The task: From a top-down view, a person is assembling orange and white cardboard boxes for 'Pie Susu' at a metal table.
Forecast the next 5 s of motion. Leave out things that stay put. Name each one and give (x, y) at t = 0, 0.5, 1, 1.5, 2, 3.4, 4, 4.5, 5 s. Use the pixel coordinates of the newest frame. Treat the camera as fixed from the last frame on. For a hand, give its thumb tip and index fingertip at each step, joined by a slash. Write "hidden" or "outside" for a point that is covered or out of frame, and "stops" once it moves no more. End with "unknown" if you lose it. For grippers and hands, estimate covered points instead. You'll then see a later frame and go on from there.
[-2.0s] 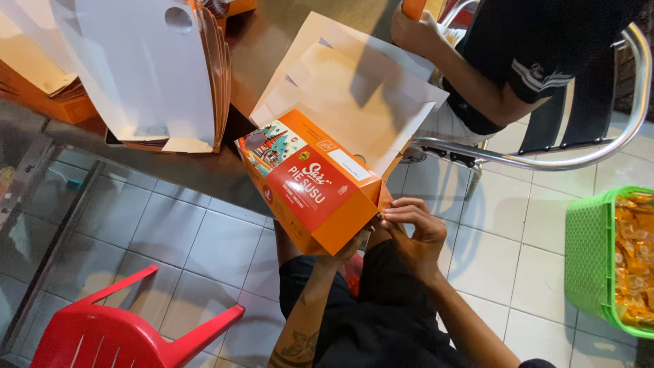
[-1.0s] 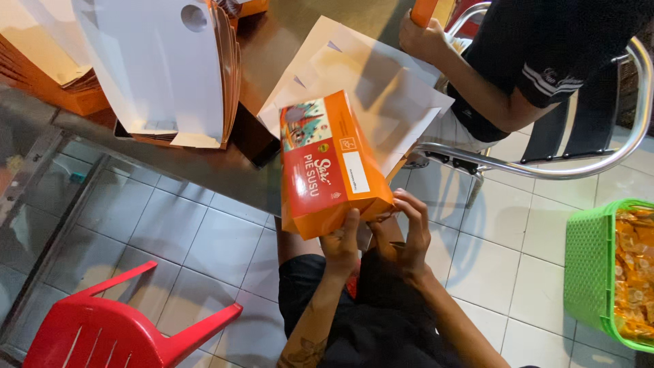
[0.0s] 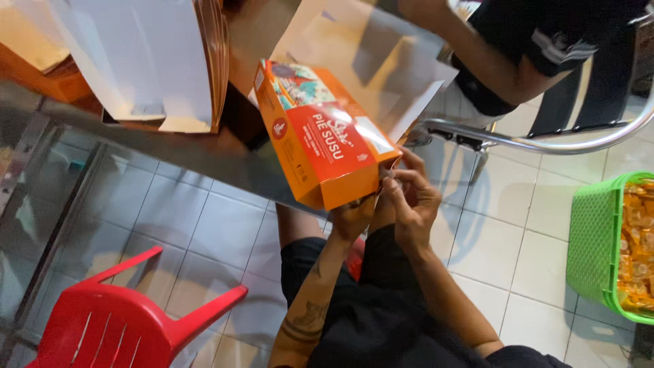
orange and white Pie Susu box: (325, 133) (323, 148) (312, 155) (345, 147) (332, 135) (324, 148) (335, 153) (337, 146) (323, 153)
left hand: (371, 189)/(367, 178) (371, 192)/(375, 186) (320, 196)/(324, 185) (363, 208)/(369, 201) (334, 203)/(333, 196) (376, 196)/(382, 184) (395, 221)/(389, 202) (317, 180)/(287, 169) (335, 206)/(313, 182)
right hand: (388, 183)/(387, 183) (390, 184)/(389, 181) (378, 199)/(379, 192) (390, 194)/(413, 169) (358, 220)/(378, 171) (383, 198)/(398, 184) (375, 201)/(399, 194) (376, 197)/(399, 167) (411, 196)/(404, 177)

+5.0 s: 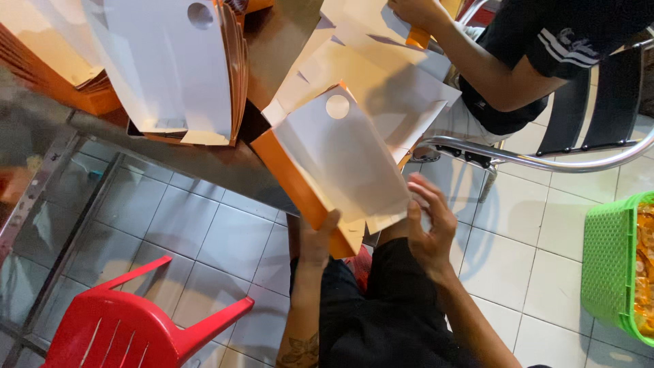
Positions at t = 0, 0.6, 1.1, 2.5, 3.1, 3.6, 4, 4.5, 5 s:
orange and white Pie Susu box: (332, 169) (370, 185) (427, 191) (155, 100) (180, 95) (199, 92) (175, 98) (162, 52) (162, 52)
orange and white Pie Susu box: (368, 87) (368, 87) (368, 87) (368, 87) (368, 87) (368, 87) (368, 87) (368, 87) (353, 105)
left hand: (343, 219)/(321, 196) (384, 247)/(358, 207) (415, 268)/(401, 235) (213, 249)/(199, 236) (209, 246)/(199, 234) (218, 241)/(208, 231) (228, 234)/(219, 222) (308, 224)/(302, 210) (382, 198)/(368, 174)
right hand: (417, 210)/(411, 191) (403, 215)/(402, 233) (446, 209)/(448, 232) (125, 130)/(121, 121) (155, 155)/(130, 131) (157, 112)/(132, 98) (134, 126)/(151, 110) (230, 186)/(220, 162) (406, 211)/(405, 202)

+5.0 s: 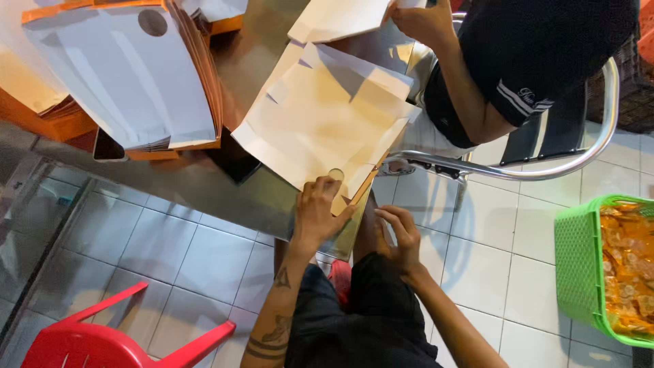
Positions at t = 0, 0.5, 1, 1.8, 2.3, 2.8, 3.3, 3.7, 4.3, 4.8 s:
orange and white Pie Susu box: (325, 123) (321, 109) (309, 122) (400, 183) (348, 145) (282, 168) (330, 123) (310, 140) (273, 161) (269, 165)
left hand: (355, 213)/(342, 189) (304, 175)/(312, 178) (257, 227)/(275, 220) (347, 268)/(349, 257) (334, 223)/(330, 220) (320, 227)/(324, 223) (355, 224)/(354, 216) (362, 243)/(355, 227) (325, 249)/(296, 206) (323, 215)/(312, 205)
right hand: (378, 224)/(376, 215) (337, 226)/(336, 201) (336, 227)/(341, 193) (359, 256)/(369, 231) (359, 233)/(357, 223) (362, 233)/(361, 222) (357, 231)/(364, 230) (358, 237)/(365, 236) (345, 222)/(354, 204) (329, 224)/(338, 212)

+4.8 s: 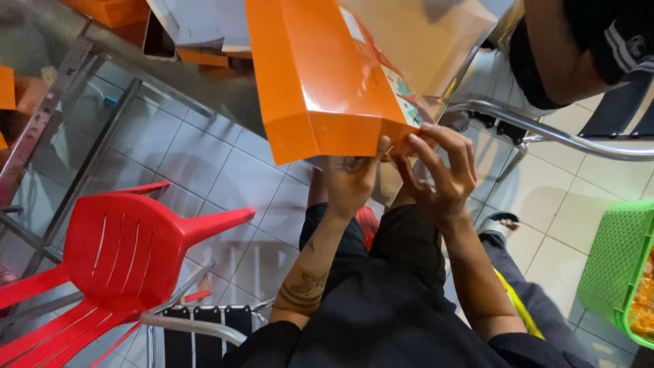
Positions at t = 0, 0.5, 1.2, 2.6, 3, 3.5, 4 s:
orange and white Pie Susu box: (332, 82) (336, 117) (385, 98) (424, 88) (414, 90) (426, 85) (411, 88)
left hand: (385, 148)/(375, 134) (407, 149)/(405, 133) (411, 169)/(408, 170) (451, 208)/(437, 169) (419, 165)/(405, 166) (417, 153)/(416, 152) (424, 164)/(432, 157)
right hand: (393, 158)/(408, 145) (413, 170)/(421, 158) (437, 198)/(436, 190) (425, 200)/(456, 177) (412, 176)/(433, 172) (430, 178)/(434, 176) (432, 166)/(436, 170)

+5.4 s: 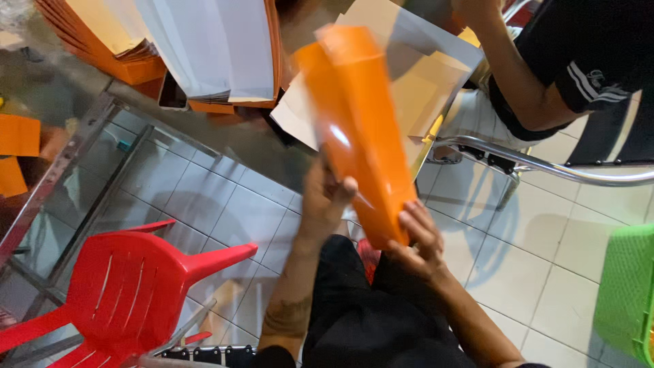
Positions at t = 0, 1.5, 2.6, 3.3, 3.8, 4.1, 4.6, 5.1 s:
orange and white Pie Susu box: (358, 133) (357, 131) (355, 142) (344, 164) (344, 166) (349, 164) (405, 131) (384, 123)
left hand: (351, 187)/(347, 135) (397, 186)/(395, 184) (372, 193)/(352, 172) (383, 203)/(386, 192) (395, 200)/(398, 188) (401, 221)/(401, 218) (424, 241)/(421, 215) (380, 190)/(396, 192)
right hand: (384, 245)/(387, 242) (411, 195)/(415, 193) (394, 204)/(418, 190) (416, 199)/(420, 198) (415, 200)/(415, 192) (421, 203)/(418, 198) (418, 207)/(440, 183) (401, 202)/(404, 196)

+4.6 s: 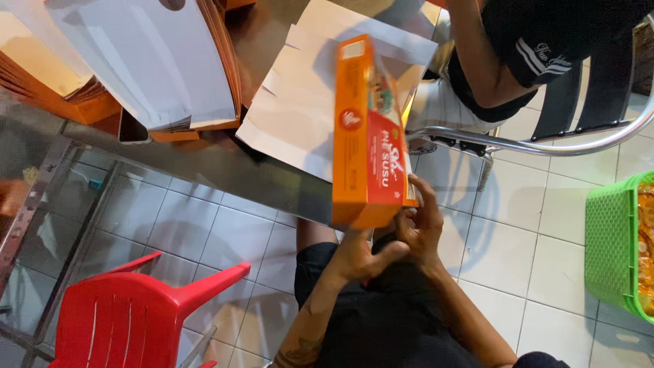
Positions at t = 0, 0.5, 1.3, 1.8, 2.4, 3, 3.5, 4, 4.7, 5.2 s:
orange and white Pie Susu box: (370, 138) (347, 134) (345, 133) (338, 140) (346, 146) (319, 159) (357, 184) (398, 191) (312, 189) (349, 186)
left hand: (405, 244)/(398, 218) (354, 201)/(370, 199) (372, 201)/(372, 194) (375, 201)/(376, 195) (385, 212)/(382, 208) (319, 201)/(317, 199) (359, 245)/(346, 213) (395, 256)/(372, 255) (332, 244)/(323, 227) (293, 238)/(285, 212)
right hand: (395, 210)/(412, 184) (376, 209)/(378, 203) (378, 202)/(387, 201) (385, 201)/(391, 201) (381, 205)/(399, 195) (394, 204)/(412, 171) (384, 204)/(380, 213) (427, 196)/(417, 206) (358, 226)/(358, 221) (384, 190)/(381, 197)

